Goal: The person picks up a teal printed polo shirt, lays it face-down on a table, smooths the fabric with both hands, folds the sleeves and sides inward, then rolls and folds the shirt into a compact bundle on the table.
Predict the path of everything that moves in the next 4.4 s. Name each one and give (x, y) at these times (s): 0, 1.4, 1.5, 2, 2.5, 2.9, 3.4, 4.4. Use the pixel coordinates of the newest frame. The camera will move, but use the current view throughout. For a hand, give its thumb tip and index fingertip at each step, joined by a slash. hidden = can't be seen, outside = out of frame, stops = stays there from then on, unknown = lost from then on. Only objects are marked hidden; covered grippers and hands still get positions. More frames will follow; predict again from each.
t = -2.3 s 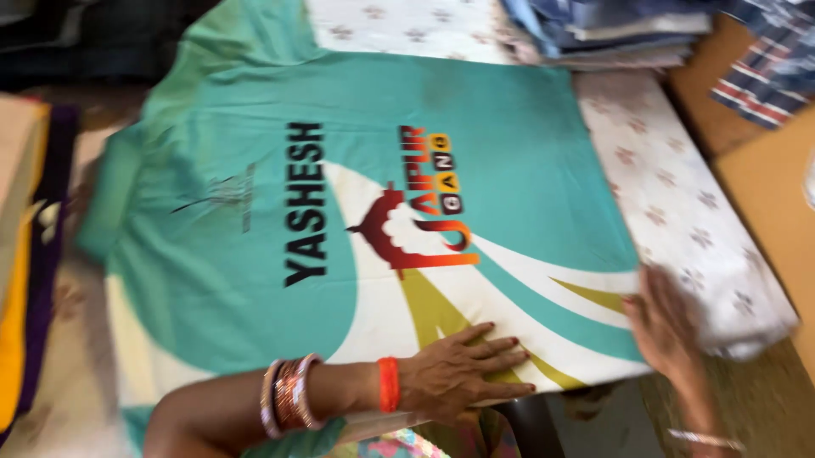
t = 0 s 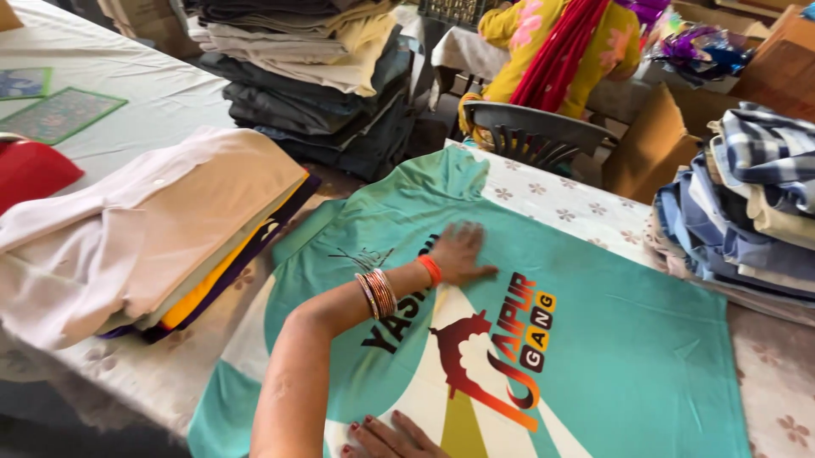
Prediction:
left hand: (492, 261)/(484, 220) (410, 235)/(392, 204) (403, 227)/(380, 195) (406, 232)/(390, 201) (457, 389)/(461, 331) (392, 299)/(390, 254) (427, 358)/(422, 308) (458, 403)/(481, 381)
right hand: outside/(343, 444) outside/(349, 444) outside/(353, 444) outside outside outside outside outside

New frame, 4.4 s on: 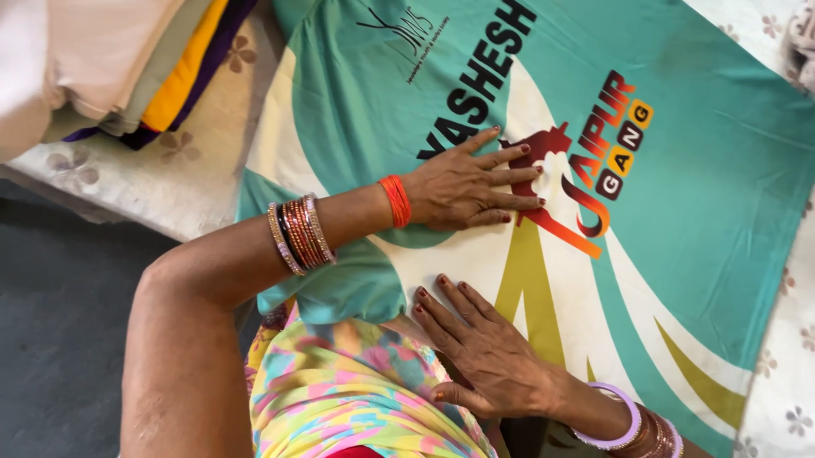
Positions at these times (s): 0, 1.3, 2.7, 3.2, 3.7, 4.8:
left hand: (513, 226)/(542, 206) (521, 180)/(560, 143) (513, 207)/(541, 165) (512, 207)/(541, 164) (512, 207)/(541, 165) (513, 140)/(542, 109)
right hand: (429, 399)/(422, 305) (441, 292)/(471, 217) unknown

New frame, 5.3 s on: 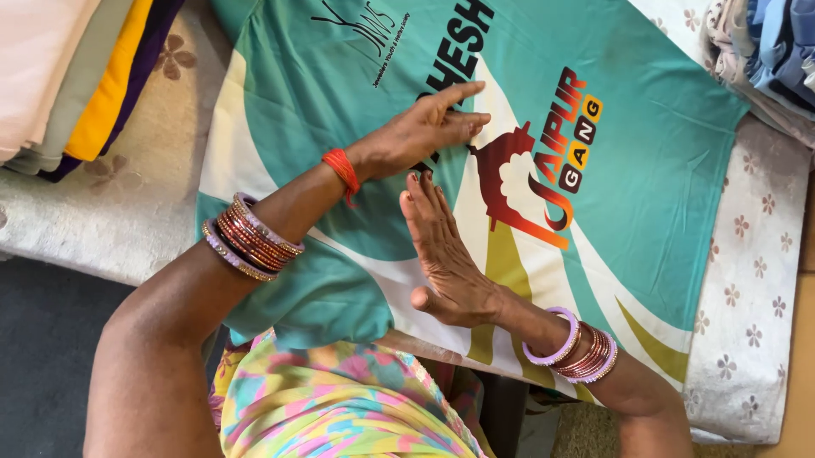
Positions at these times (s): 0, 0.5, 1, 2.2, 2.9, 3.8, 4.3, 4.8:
teal printed polo shirt: (503, 155) (503, 155) (503, 155) (503, 155) (503, 155) (503, 155) (501, 156) (524, 190)
left hand: (464, 113)/(481, 82) (442, 165)/(499, 108) (442, 166)/(498, 112) (473, 148)/(500, 123) (459, 77)/(568, 166) (104, 256)/(71, 250) (236, 317)/(245, 306) (114, 304)/(137, 274)
right hand: (412, 299)/(408, 193) (419, 324)/(407, 216) (435, 408)/(401, 296) (660, 292)/(563, 242) (726, 337)/(635, 267) unknown

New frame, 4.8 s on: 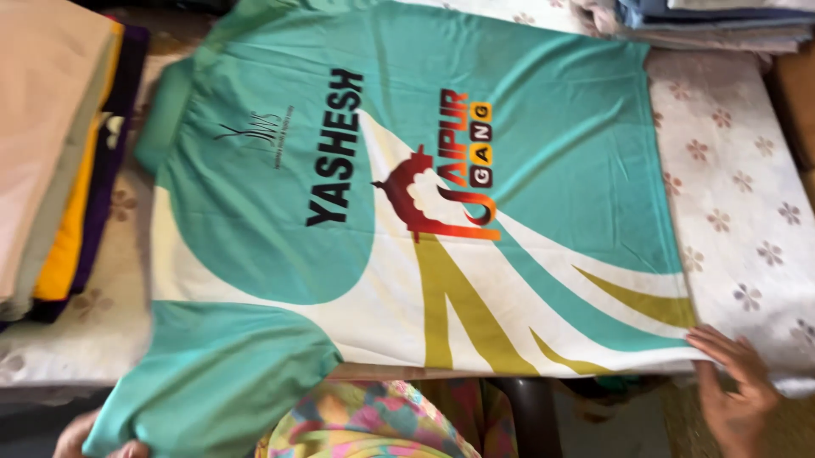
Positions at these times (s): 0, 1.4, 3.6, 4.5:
teal printed polo shirt: (407, 191) (405, 153) (393, 181) (406, 170)
left hand: (129, 436)/(143, 403) (143, 214)/(125, 206) (264, 196)/(260, 176) (346, 177)/(338, 167)
right hand: (697, 355)/(692, 342) (611, 186)/(620, 155) (647, 224)/(653, 207) (595, 183)/(601, 179)

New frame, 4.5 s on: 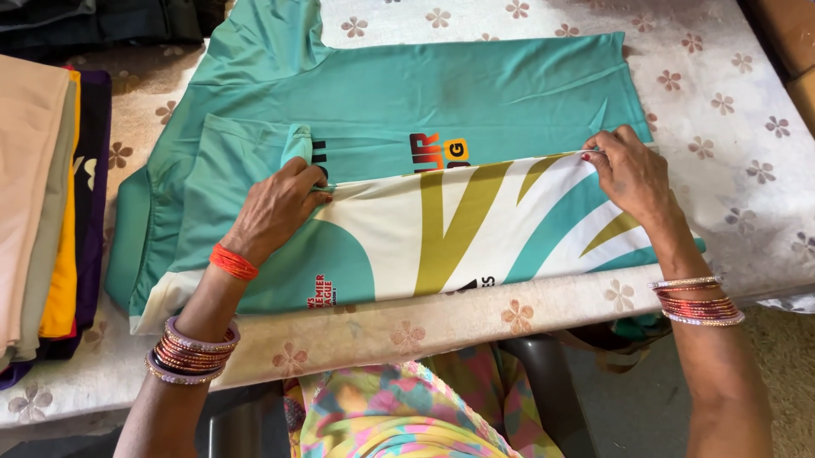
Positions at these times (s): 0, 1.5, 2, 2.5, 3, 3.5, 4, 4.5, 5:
teal printed polo shirt: (388, 178) (366, 187) (367, 184) (378, 193) (378, 193) (378, 193) (389, 173) (354, 197) (357, 198)
left hand: (329, 196)/(320, 187) (153, 298)/(135, 305) (138, 311)/(108, 301) (174, 312)/(147, 288) (280, 370)/(252, 307) (227, 301)/(228, 305) (197, 246)/(248, 257) (152, 229)/(242, 243) (201, 266)/(227, 261)

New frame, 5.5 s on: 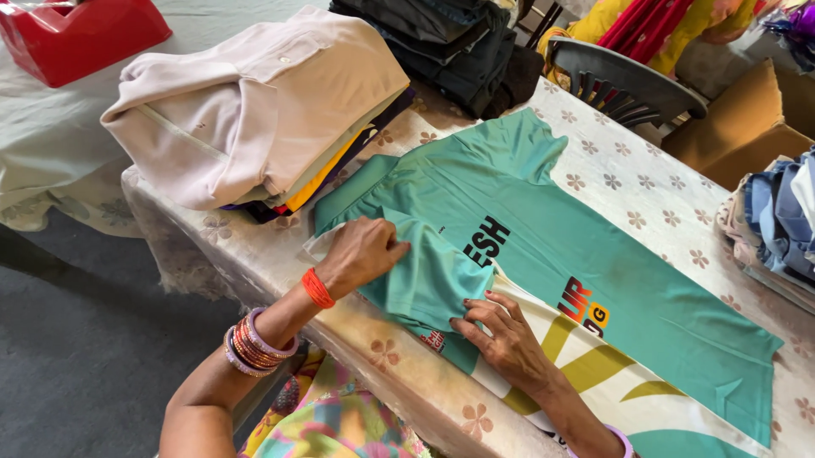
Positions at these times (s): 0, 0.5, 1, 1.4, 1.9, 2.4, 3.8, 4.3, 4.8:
teal printed polo shirt: (535, 290) (533, 291) (535, 288) (540, 298) (540, 298) (540, 298) (531, 306) (525, 332) (526, 343)
left hand: (412, 245)/(382, 253) (402, 234)/(384, 208) (400, 208)/(398, 200) (449, 281)/(466, 236) (433, 289)/(424, 235) (512, 225)/(501, 198) (557, 129)/(554, 116) (439, 210)/(451, 198) (426, 236)/(445, 214)
right hand: (474, 333)/(457, 321) (479, 330)/(457, 317) (480, 322)/(464, 309) (470, 324)/(466, 287) (460, 321)/(473, 275) (515, 319)/(524, 272) (780, 383)/(800, 377) outside outside

